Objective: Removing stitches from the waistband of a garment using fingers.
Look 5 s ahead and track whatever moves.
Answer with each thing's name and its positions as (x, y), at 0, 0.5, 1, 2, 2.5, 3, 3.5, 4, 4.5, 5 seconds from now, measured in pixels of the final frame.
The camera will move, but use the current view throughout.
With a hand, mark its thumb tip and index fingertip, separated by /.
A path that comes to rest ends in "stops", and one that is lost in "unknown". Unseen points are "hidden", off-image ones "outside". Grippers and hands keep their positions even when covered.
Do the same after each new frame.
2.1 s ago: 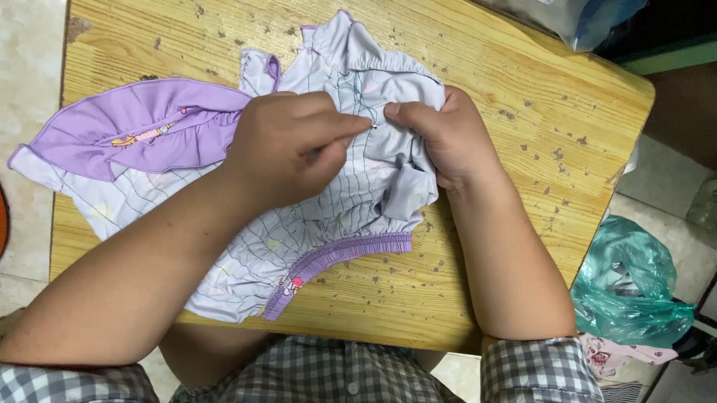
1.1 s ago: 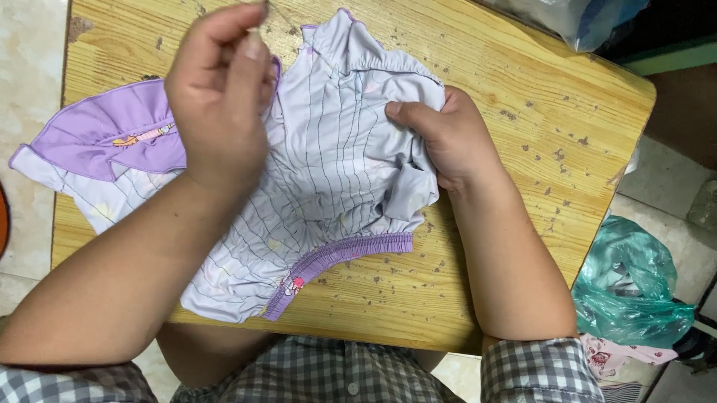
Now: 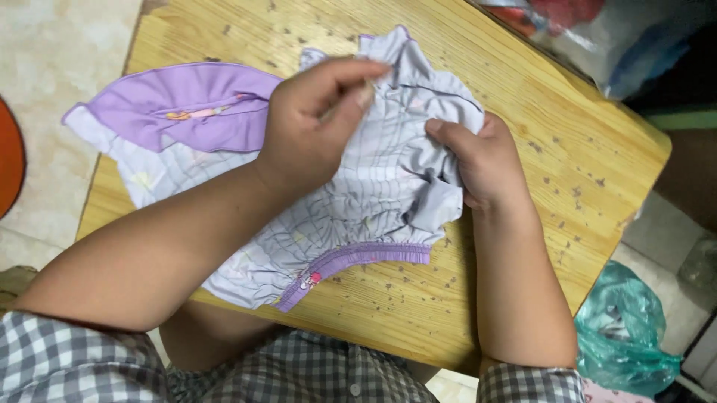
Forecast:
lavender baby garment with purple trim: (319, 207) (315, 208) (305, 210) (309, 210) (309, 211) (308, 212) (309, 212) (312, 211) (310, 210) (309, 196)
small metal-tipped seam ripper: (370, 83) (399, 121) (387, 130) (389, 130) (388, 129) (392, 130) (388, 129) (387, 131) (395, 113) (391, 118)
left hand: (366, 92)/(384, 68) (376, 119)/(399, 117) (361, 128)/(386, 128) (357, 129)/(386, 132) (357, 131)/(388, 127) (362, 129)/(390, 130) (360, 126)/(388, 135) (356, 131)/(381, 133) (368, 117)/(386, 113) (305, 56)/(318, 28)
right hand: (429, 126)/(434, 120) (412, 134)/(418, 121) (409, 124)/(417, 114) (412, 118)/(415, 112) (411, 119)/(419, 114) (408, 120)/(414, 118) (411, 118)/(413, 117) (414, 115)/(415, 111) (413, 115)/(413, 118) (398, 135)/(409, 123)

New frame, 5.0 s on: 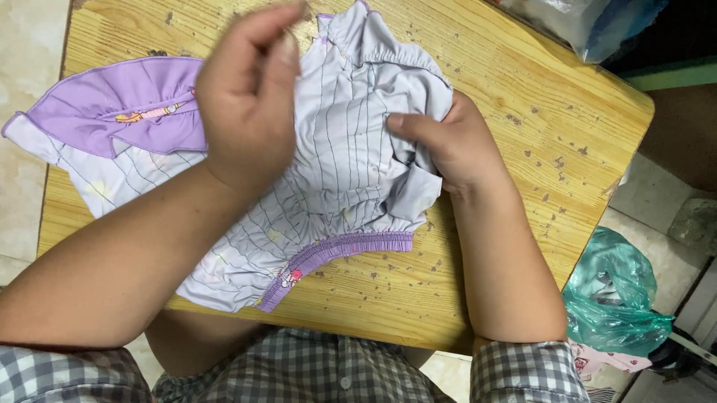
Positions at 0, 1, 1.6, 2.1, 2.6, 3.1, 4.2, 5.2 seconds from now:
lavender baby garment with purple trim: (297, 190) (301, 204) (298, 205) (299, 205) (299, 206) (294, 186) (300, 204) (296, 184)
small metal-tipped seam ripper: (380, 107) (374, 117) (380, 108) (376, 117) (374, 116) hidden (371, 119) (308, 105)
left hand: (287, 42)/(299, 11) (342, 115)/(371, 116) (351, 107)/(376, 105) (343, 114)/(371, 117) (344, 116)/(373, 117) (266, 21)/(278, 14) (340, 121)/(365, 121) (288, 36)/(302, 13)
right hand: (388, 125)/(399, 112) (403, 114)/(403, 104) (399, 114)/(402, 107) (406, 111)/(402, 100) (404, 113)/(401, 100) (404, 111)/(404, 102) (395, 116)/(397, 101) (395, 116)/(394, 100)

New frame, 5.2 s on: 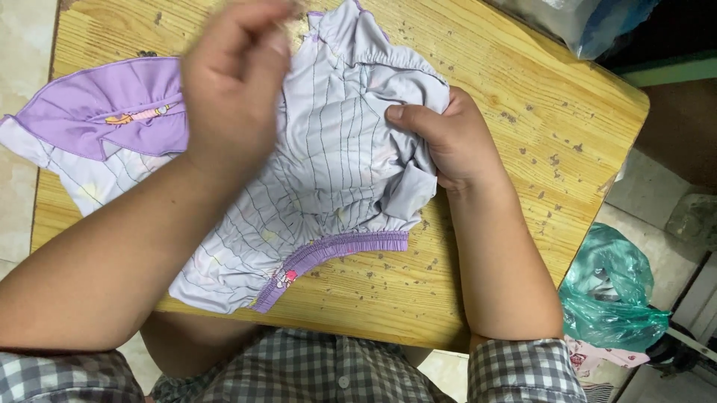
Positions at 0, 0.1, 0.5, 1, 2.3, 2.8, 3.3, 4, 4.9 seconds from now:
lavender baby garment with purple trim: (291, 185) (292, 196) (294, 206) (294, 206) (295, 207) (295, 207) (295, 208) (292, 190) (296, 212)
small metal-tipped seam ripper: (302, 105) (295, 104) (367, 120) (368, 121) (368, 120) (367, 121) (367, 120) hidden (365, 129)
left hand: (280, 36)/(293, 13) (326, 87)/(350, 77) (336, 124)/(361, 120) (334, 125)/(363, 122) (334, 121)/(362, 125) (332, 123)/(357, 126) (331, 123)/(358, 124) (273, 44)/(288, 25) (337, 128)/(360, 130)

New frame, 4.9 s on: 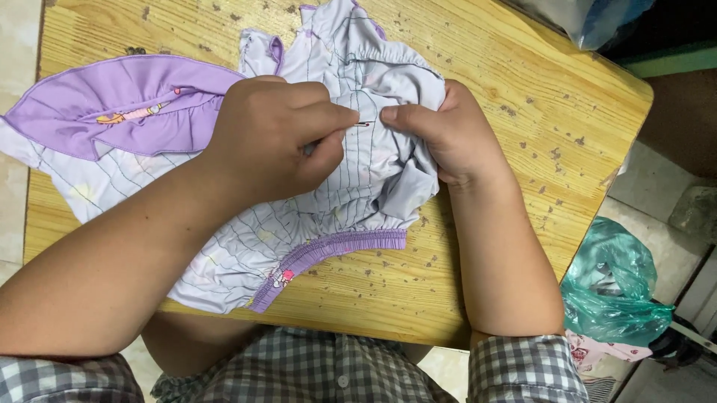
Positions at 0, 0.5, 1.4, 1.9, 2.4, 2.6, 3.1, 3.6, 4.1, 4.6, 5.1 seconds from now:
lavender baby garment with purple trim: (291, 210) (290, 210) (290, 212) (289, 193) (291, 211) (289, 211) (289, 209) (290, 200) (291, 211) (289, 210) (291, 204)
small metal-tipped seam ripper: (361, 124) (366, 124) (364, 121) (363, 122) (362, 123) (362, 123) (356, 100) (292, 107) (359, 126) stops
left hand: (331, 124)/(356, 126) (334, 121)/(359, 125) (332, 123)/(356, 126) (285, 61)/(302, 43) (331, 128)/(354, 126) (330, 125)/(353, 129) (328, 106)/(351, 100) (316, 89)/(343, 86) (328, 126)/(349, 132) (338, 122)/(361, 123) (319, 105)/(350, 103)
right hand: (383, 116)/(383, 98) (382, 116)/(383, 98) (386, 109)/(385, 94) (386, 110)/(382, 91) (391, 104)/(387, 93) (391, 103)/(389, 92) (388, 104)/(385, 95) (367, 140)/(388, 143) (380, 116)/(382, 97) (379, 115)/(379, 94) (384, 112)/(388, 101)

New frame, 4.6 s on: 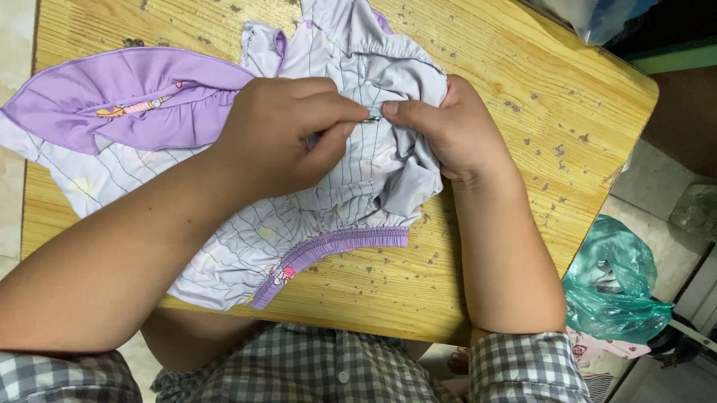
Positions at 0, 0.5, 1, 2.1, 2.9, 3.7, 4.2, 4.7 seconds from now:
lavender baby garment with purple trim: (291, 207) (292, 200) (291, 207) (289, 209) (290, 207) (291, 189) (291, 207) (290, 209)
left hand: (341, 118)/(364, 119) (322, 100)/(354, 98) (333, 124)/(358, 124) (339, 125)/(363, 122) (332, 123)/(362, 121) (293, 59)/(313, 38) (339, 122)/(356, 127) (332, 131)/(360, 132)
right hand: (383, 111)/(382, 90) (388, 108)/(391, 97) (385, 108)/(393, 98) (385, 107)/(392, 98) (386, 103)/(387, 97) (385, 104)/(382, 93) (379, 126)/(406, 130) (382, 118)/(386, 107)

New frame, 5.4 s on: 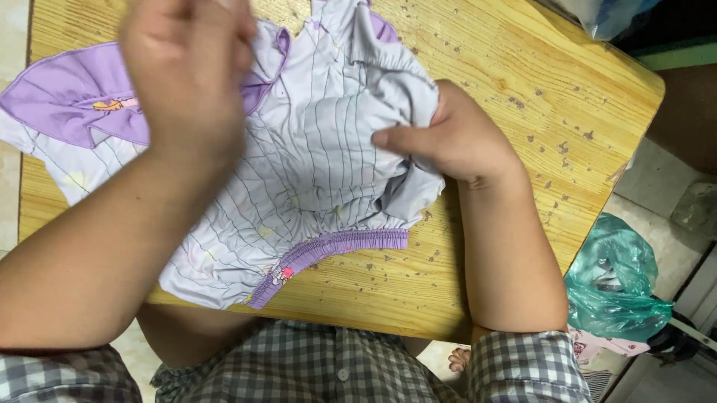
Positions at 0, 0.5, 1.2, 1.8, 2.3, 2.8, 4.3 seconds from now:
lavender baby garment with purple trim: (280, 179) (293, 213) (292, 211) (290, 208) (284, 182) (292, 213) (290, 211)
small metal-tipped seam ripper: (369, 132) (370, 134) (370, 131) (378, 110) (373, 121) (370, 130) (369, 127)
left hand: outside/(240, 30) (335, 130)/(359, 137) (333, 131)/(361, 132) (345, 112)/(370, 108) (259, 31)/(276, 40) (331, 128)/(358, 130) (335, 124)/(359, 127)
right hand: (376, 141)/(394, 136) (388, 117)/(389, 105) (387, 117)/(385, 99) (383, 149)/(379, 115) (386, 130)/(383, 88) (392, 119)/(390, 94) (393, 120)/(390, 87)

